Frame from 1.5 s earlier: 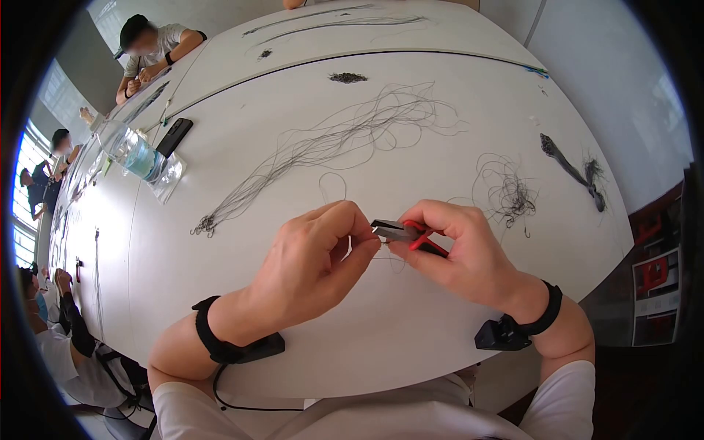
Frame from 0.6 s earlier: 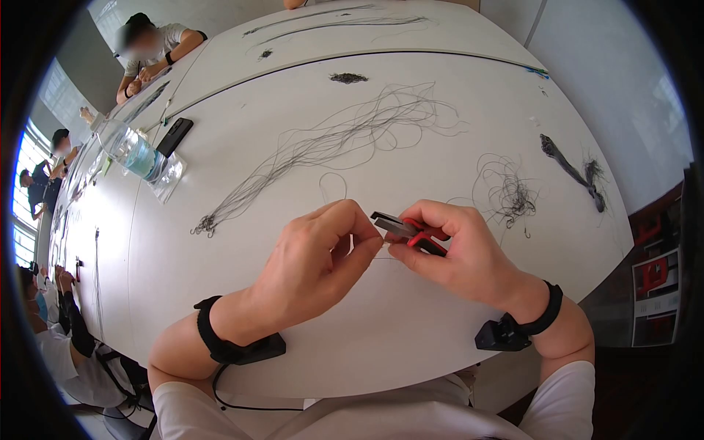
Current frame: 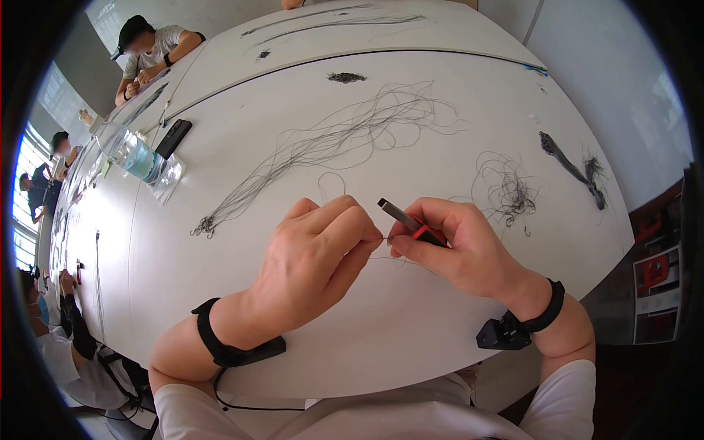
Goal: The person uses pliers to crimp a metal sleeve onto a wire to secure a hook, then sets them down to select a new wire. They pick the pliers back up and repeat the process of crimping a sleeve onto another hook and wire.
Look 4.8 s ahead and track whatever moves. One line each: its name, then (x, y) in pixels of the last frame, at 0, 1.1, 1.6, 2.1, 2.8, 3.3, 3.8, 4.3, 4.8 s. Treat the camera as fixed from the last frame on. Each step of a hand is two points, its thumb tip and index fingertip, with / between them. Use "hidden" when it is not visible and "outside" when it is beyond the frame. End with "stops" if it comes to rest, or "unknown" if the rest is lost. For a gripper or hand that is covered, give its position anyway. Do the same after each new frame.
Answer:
red-handled pliers: (418, 229) (423, 223) (418, 244) (424, 228) (422, 234) (422, 230) (427, 220) (423, 206) (423, 199)
thin wire with hook and sleeve: (385, 239) (387, 243) (380, 245) (391, 254) (385, 243) (386, 243) (379, 225) (375, 227) (384, 237)
left hand: (364, 240)/(366, 241) (368, 245)/(365, 248) (370, 252)/(361, 249) (368, 253)/(370, 255) (373, 246)/(360, 248) (372, 249)/(359, 251) (369, 228)/(370, 244) (364, 229)/(364, 248) (369, 235)/(371, 254)
right hand: (395, 245)/(392, 239) (396, 242)/(403, 231) (405, 249)/(410, 232) (399, 255)/(409, 240) (400, 245)/(410, 230) (405, 248)/(413, 229) (401, 238)/(404, 224) (430, 216)/(425, 196) (400, 240)/(385, 229)

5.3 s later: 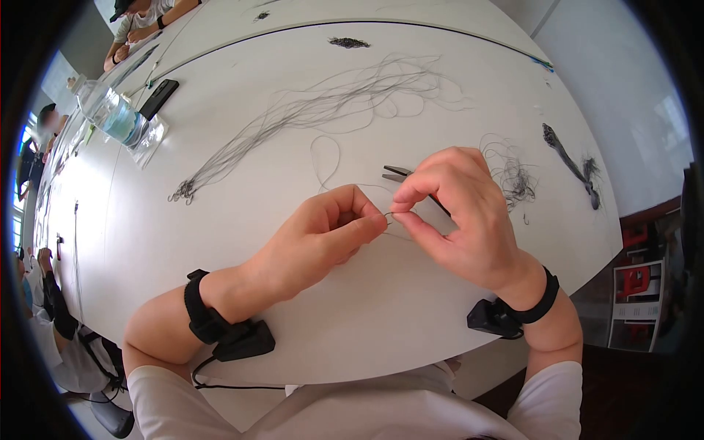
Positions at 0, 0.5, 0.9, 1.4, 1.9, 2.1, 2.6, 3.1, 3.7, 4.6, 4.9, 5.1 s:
red-handled pliers: (409, 176) (409, 176) (409, 176) (409, 176) (409, 176) (409, 176) (409, 176) (409, 176) (409, 176) (422, 177) stops
thin wire with hook and sleeve: (389, 213) (394, 230) (396, 230) (401, 228) (390, 229) (390, 227) (392, 229) (391, 228) (390, 229) (391, 228) (389, 221) (391, 222)
left hand: (380, 221)/(370, 231) (381, 239)/(371, 239) (385, 237)/(375, 239) (388, 235)/(379, 240) (379, 237)/(369, 234) (374, 238)/(367, 235) (377, 238)/(370, 235) (377, 238)/(368, 236) (377, 239)/(370, 239) (378, 235)/(371, 237) (374, 229)/(367, 227) (370, 231)/(367, 225)
right hand: (407, 207)/(407, 201) (406, 231)/(410, 208) (410, 225)/(403, 216) (411, 222)/(407, 202) (405, 235)/(400, 224) (405, 229)/(408, 220) (408, 225)/(411, 209) (407, 229)/(411, 224) (403, 233)/(410, 226) (444, 205)/(441, 164) (435, 202)/(430, 165) (416, 223)/(408, 202)

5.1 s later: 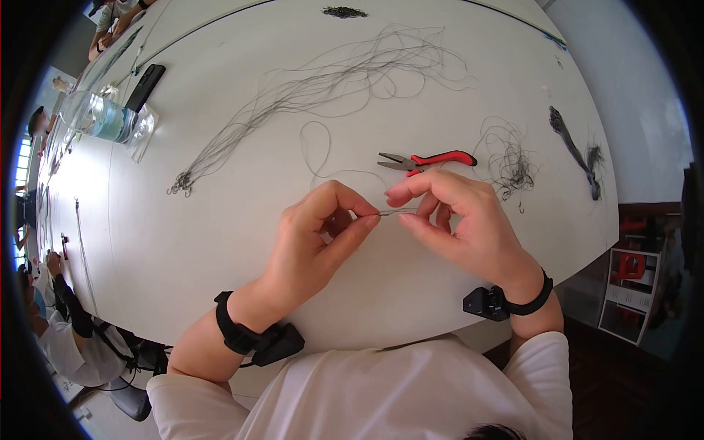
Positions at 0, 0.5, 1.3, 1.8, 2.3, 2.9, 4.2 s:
red-handled pliers: (420, 163) (420, 163) (419, 197) (415, 198) (416, 199) (416, 199) (419, 190)
thin wire with hook and sleeve: (385, 213) (382, 213) (359, 203) (359, 204) (360, 204) (361, 204) (358, 191)
left hand: (364, 221)/(361, 216) (368, 222)/(360, 218) (349, 202)/(342, 213) stops
right hand: (409, 218)/(402, 198) (440, 191)/(443, 149) (423, 209)/(430, 176) (419, 211)/(428, 180) (420, 213)/(427, 181) (420, 214)/(427, 182) (420, 206)/(433, 176)

